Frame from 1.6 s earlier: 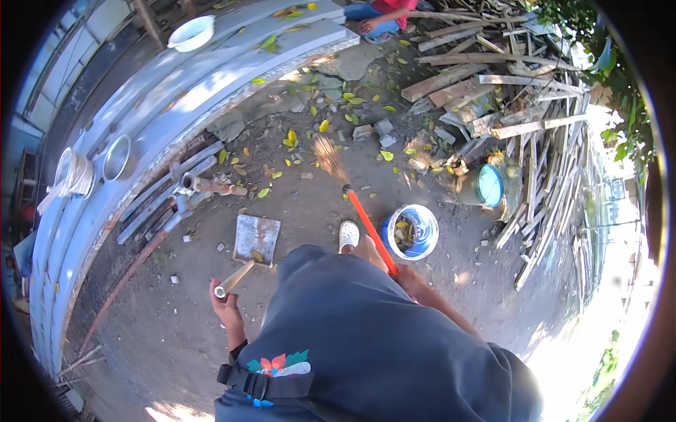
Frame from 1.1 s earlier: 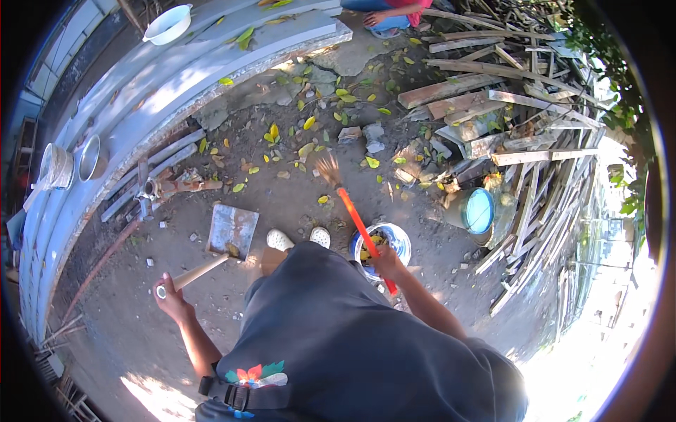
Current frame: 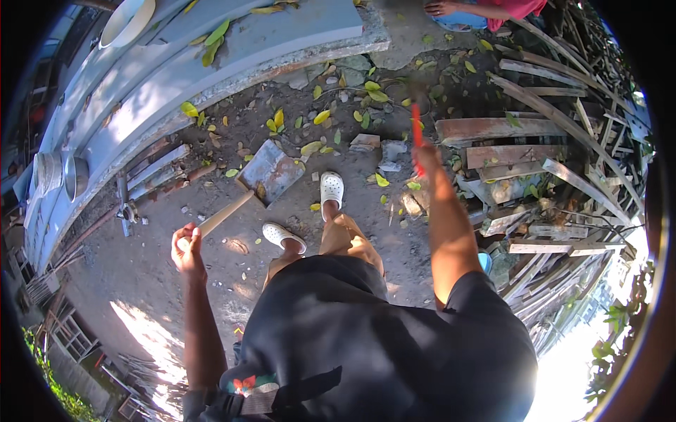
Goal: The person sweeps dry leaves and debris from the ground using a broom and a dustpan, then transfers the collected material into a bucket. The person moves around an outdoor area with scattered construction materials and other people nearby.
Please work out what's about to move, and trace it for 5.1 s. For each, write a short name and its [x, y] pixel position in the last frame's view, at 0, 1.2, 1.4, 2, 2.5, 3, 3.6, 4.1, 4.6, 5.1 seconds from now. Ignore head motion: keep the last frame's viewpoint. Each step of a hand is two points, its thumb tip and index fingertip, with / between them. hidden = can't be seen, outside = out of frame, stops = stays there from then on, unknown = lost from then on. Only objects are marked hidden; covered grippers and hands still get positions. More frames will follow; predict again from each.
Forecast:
orange-handled broom: [416, 122] [401, 160] [428, 126] [352, 167] [348, 154] [333, 116] [371, 161] [375, 134] [295, 124] [304, 205]
metal dustpan with long white handle: [270, 173] [270, 170] [269, 172] [253, 177] [247, 183] [252, 179] [251, 185] [246, 196] [244, 205] [227, 221]
left hand: [195, 232]/[190, 232] [211, 206]/[207, 206] [212, 203]/[208, 203] [207, 209]/[202, 213] [207, 213]/[202, 218] [206, 208]/[200, 212] [201, 227]/[197, 229] [209, 229]/[203, 232] [190, 262]/[182, 262] [186, 266]/[181, 263]
right hand: [413, 151]/[413, 151] [448, 209]/[441, 186] [445, 174]/[443, 157] [404, 211]/[393, 193] [389, 180]/[379, 162] [355, 144]/[350, 133] [378, 203]/[376, 192] [391, 176]/[387, 162] [331, 154]/[324, 142] [347, 235]/[337, 220]

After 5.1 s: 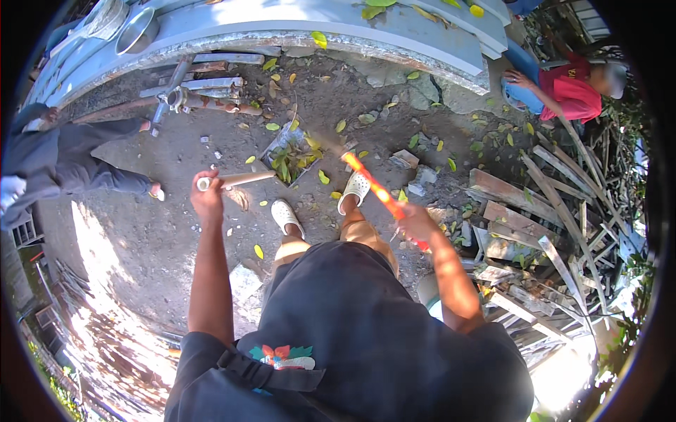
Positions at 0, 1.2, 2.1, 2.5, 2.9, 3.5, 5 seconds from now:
orange-handled broom: [368, 178] [361, 244] [387, 271] [349, 259] [304, 266] [300, 239] [274, 157]
metal dustpan with long white handle: [290, 155] [250, 184] [274, 195] [254, 197] [210, 195] [206, 190] [195, 179]
left hand: [217, 179]/[212, 174] [205, 189]/[203, 183] [222, 188]/[221, 181] [203, 189]/[201, 182] [170, 186]/[170, 180] [186, 175]/[186, 169] [165, 197]/[161, 194]
right hand: [397, 220]/[390, 205] [366, 295]/[371, 280] [368, 298]/[373, 291] [343, 303]/[352, 290] [287, 277]/[291, 276] [276, 268]/[289, 257] [284, 210]/[286, 190]

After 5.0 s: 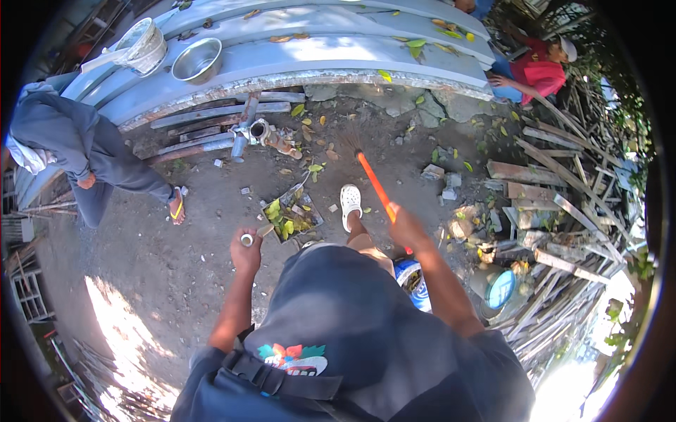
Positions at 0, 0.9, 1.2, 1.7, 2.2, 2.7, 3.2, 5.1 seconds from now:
orange-handled broom: [373, 178] [356, 110] [337, 105] [362, 112] [378, 162] [356, 219] [355, 243] [321, 265]
metal dustpan with long white handle: [293, 213] [293, 211] [293, 210] [299, 209] [301, 213] [304, 216] [287, 224] [265, 242]
left hand: [258, 239]/[252, 236] [260, 241]/[254, 237] [256, 239]/[250, 234] [256, 234]/[250, 231] [279, 221]/[273, 219] [278, 234]/[273, 233] [254, 250]/[252, 246] [217, 281]/[216, 277]
right hand: [393, 221]/[388, 205] [398, 127]/[387, 123] [367, 124]/[360, 121] [388, 138]/[381, 131] [419, 191]/[410, 183] [397, 250]/[390, 237] [366, 274]/[365, 261] [337, 299]/[335, 284]

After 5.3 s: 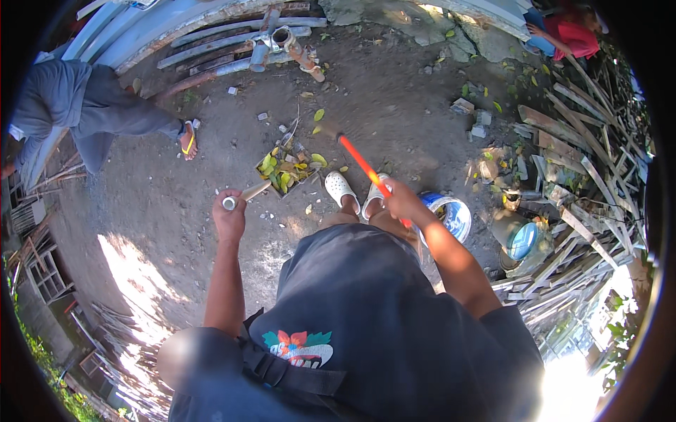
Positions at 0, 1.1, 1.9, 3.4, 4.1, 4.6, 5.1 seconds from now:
orange-handled broom: [358, 157] [411, 186] [394, 198] [326, 261] [287, 261] [265, 249] [257, 228]
metal dustpan with long white handle: [286, 169] [288, 170] [288, 170] [266, 170] [258, 173] [256, 173] [241, 175]
left hand: [239, 200]/[237, 195] outside [198, 275]/[183, 269] [200, 213]/[201, 207] [200, 205]/[201, 201] [179, 196]/[179, 189] [164, 205]/[163, 199]
right hand: [385, 202]/[381, 185] [421, 224]/[421, 209] [402, 229]/[403, 225] [326, 298]/[331, 287] [281, 293]/[289, 283] [260, 283]/[268, 272] [257, 262]/[266, 249]

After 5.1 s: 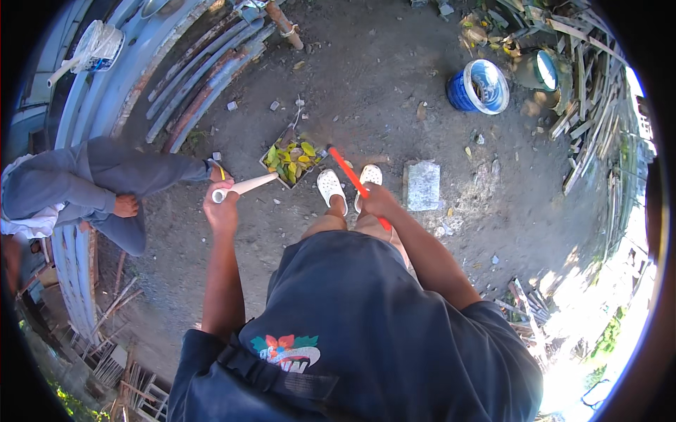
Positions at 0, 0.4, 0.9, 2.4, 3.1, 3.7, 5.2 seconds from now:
orange-handled broom: [345, 169] [366, 202] [427, 159] [449, 199] [492, 236] [496, 230] [525, 116]
metal dustpan with long white handle: [292, 158] [287, 159] [288, 155] [328, 136] [454, 74] [506, 60] [500, 57]
left hand: [234, 195]/[229, 188] [219, 205]/[217, 196] [221, 196]/[216, 187] [269, 122]/[264, 126] unknown
right hand: [368, 201]/[367, 186] [374, 232]/[375, 216] [442, 196]/[443, 184] [430, 262]/[442, 247] [469, 238]/[472, 241] [473, 231]/[475, 236] [501, 143]/[503, 138]

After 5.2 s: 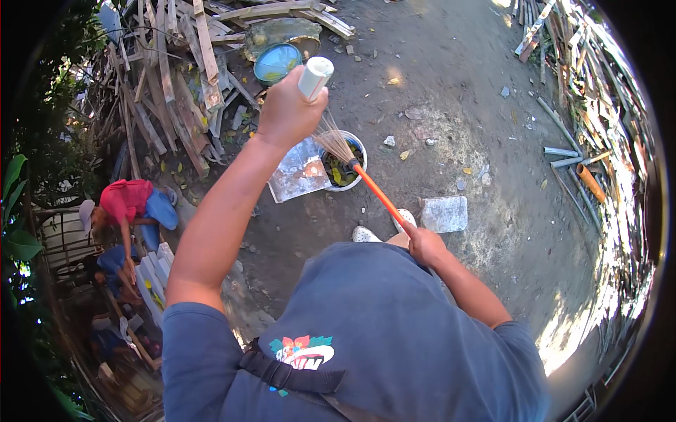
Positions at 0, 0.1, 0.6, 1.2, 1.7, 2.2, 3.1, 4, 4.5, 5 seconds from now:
orange-handled broom: [372, 185] [375, 191] [404, 190] [480, 172] [518, 200] [512, 207] [486, 210] [452, 168] [456, 155] [421, 139]
metal dustpan with long white handle: [297, 171] [294, 172] [289, 191] [320, 229] [456, 159] [487, 148] [432, 158] [414, 161] [411, 163] [401, 168]
left hand: [324, 89]/[314, 78] [301, 93]/[290, 87] [164, 162]/[159, 170] [169, 203]/[160, 214] [378, 116]/[366, 118] [450, 112]/[443, 110] [400, 152]/[394, 151] [383, 171]/[373, 175] [373, 162]/[365, 164] [354, 191]/[348, 195]
right hand: [413, 239]/[405, 224] [420, 248]/[411, 233] [464, 263]/[454, 239] [484, 220]/[489, 206] [511, 219]/[511, 216] [502, 224]/[503, 222] [479, 238]/[483, 229] [487, 187]/[477, 180] [479, 179]/[473, 175] [454, 171]/[448, 165]

